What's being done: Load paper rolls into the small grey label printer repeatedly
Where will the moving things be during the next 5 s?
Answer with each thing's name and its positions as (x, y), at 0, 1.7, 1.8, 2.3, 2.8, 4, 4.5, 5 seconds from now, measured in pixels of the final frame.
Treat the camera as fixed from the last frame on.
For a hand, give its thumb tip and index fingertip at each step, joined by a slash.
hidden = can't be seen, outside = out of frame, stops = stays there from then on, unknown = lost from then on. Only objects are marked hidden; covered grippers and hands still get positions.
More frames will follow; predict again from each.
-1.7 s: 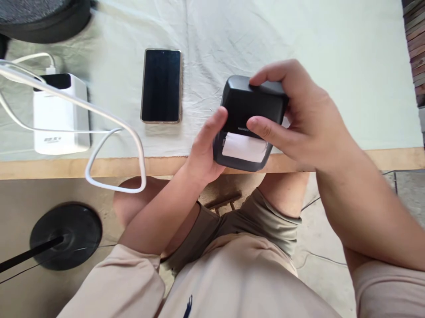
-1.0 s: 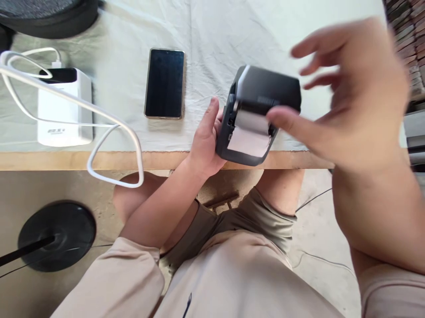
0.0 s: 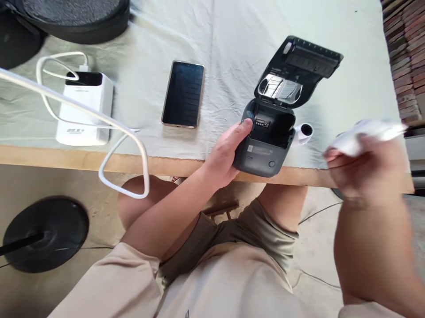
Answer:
small grey label printer: (267, 134) (263, 131) (262, 132) (264, 124) (263, 130) (264, 136) (266, 134) (264, 129)
white paper roll with wide core: (303, 134) (304, 113) (284, 115) (271, 121) (264, 133) (259, 156) (260, 156) (267, 127)
left hand: (253, 113)/(263, 116) (262, 112)/(259, 124) (265, 114)/(258, 125) (261, 114)/(254, 122) (268, 143)/(252, 124) (246, 112)/(256, 117) (249, 113)/(260, 118) (259, 110)/(263, 122)
right hand: (357, 144)/(351, 121) (286, 144)/(285, 95) (279, 129)/(271, 107) (268, 135)/(262, 137) unknown

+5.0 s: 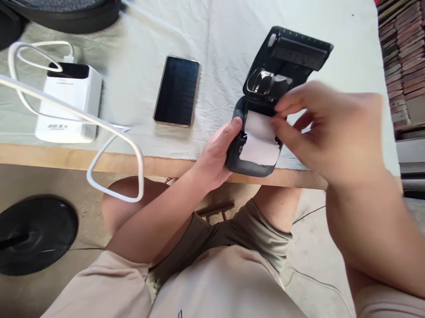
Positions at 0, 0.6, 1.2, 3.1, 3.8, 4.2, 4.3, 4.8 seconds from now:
white paper roll with narrow core: hidden (319, 129) (319, 129) (260, 138) (252, 158) (250, 158) (250, 158) (261, 131)
white paper roll with wide core: (260, 131) (280, 136) (294, 139) stops
left hand: (252, 114)/(257, 126) (248, 113)/(255, 124) (250, 112)/(258, 120) (265, 147)/(250, 129) (245, 116)/(260, 123) (234, 118)/(257, 120) (238, 118)/(257, 119) (244, 105)/(259, 120)

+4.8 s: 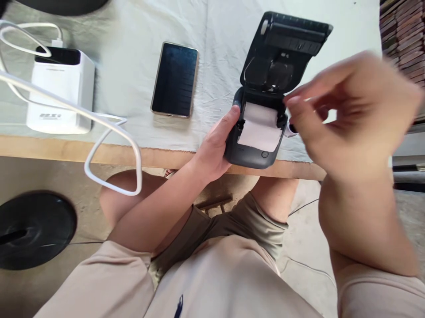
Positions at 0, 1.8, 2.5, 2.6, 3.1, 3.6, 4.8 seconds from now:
small grey label printer: (259, 122) hidden (259, 120) (260, 118) (257, 121) (258, 120) (266, 133)
white paper roll with narrow core: (260, 119) (299, 129) stops
white paper roll with wide core: (292, 129) (292, 129) (357, 116) (320, 101) (267, 121) (262, 129) (259, 158)
right hand: (284, 100)/(282, 105) (272, 134)/(287, 110) (312, 144)/outside (293, 129)/(340, 60) (275, 126)/(262, 124) (320, 91)/(350, 24) (265, 153)/(297, 94)

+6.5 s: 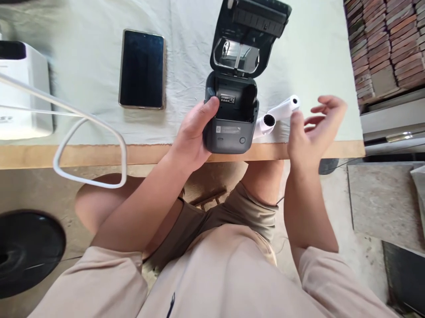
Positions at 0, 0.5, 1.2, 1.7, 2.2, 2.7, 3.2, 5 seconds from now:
white paper roll with narrow core: (286, 108) (301, 102) (227, 104) (237, 112) (245, 84) (225, 101) (232, 128) (228, 104)
left hand: (219, 94)/(231, 102) (226, 96)/(229, 103) (222, 91)/(228, 106) (231, 97)/(232, 111) (234, 98)/(229, 110) (224, 92)/(224, 107) (235, 127)/(220, 108) (217, 83)/(228, 101)
right hand: (285, 116)/(307, 103) (288, 107)/(320, 88) (243, 113)/(232, 103) (239, 118)/(234, 112) (240, 102)/(247, 91) (233, 120)/(236, 121) (273, 55)/(258, 26) (255, 81)/(254, 55)

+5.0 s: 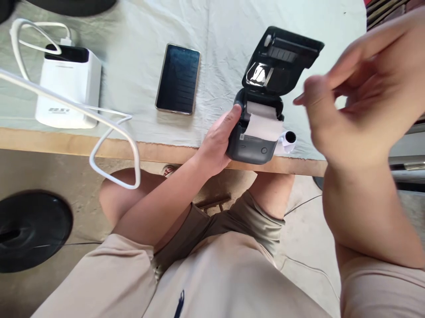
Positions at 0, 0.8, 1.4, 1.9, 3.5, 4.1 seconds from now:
small grey label printer: (256, 122) (257, 120) (259, 120) (259, 120) (261, 126) (262, 128)
white paper roll with narrow core: (262, 116) (291, 121) (308, 124) stops
white paper roll with wide core: (288, 140) (288, 140) (288, 140) (286, 136) (260, 146) (260, 150)
left hand: (253, 97)/(256, 112) (253, 100)/(252, 115) (251, 95)/(256, 113) (251, 100)/(257, 112) (269, 132)/(251, 114) (247, 103)/(251, 116)

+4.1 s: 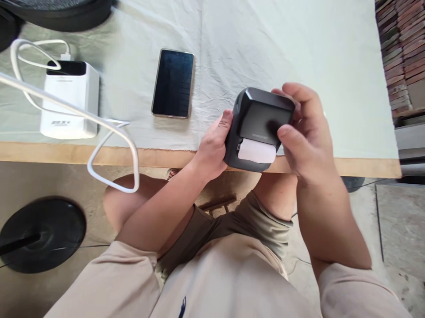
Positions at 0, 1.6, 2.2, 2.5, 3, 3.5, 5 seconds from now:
small grey label printer: (259, 129) (253, 123) (254, 121) (252, 120) (253, 122) (250, 124) (252, 128)
white paper roll with narrow core: (307, 122) (307, 122) (307, 122) (306, 120) hidden (264, 121) (247, 152)
white paper roll with wide core: (257, 152) (352, 130) (283, 135) (283, 135) (283, 135) hidden hidden
left hand: (241, 104)/(247, 117) (239, 107)/(246, 114) (244, 100)/(247, 115) (244, 104)/(245, 115) (250, 105)/(245, 114) (251, 106)/(243, 116) (244, 109)/(251, 115)
right hand: (272, 134)/(277, 91) (357, 129)/(346, 110) (306, 142)/(331, 120) (292, 124)/(306, 109) (316, 134)/(404, 47) (268, 123)/(259, 117) (247, 130)/(248, 96)

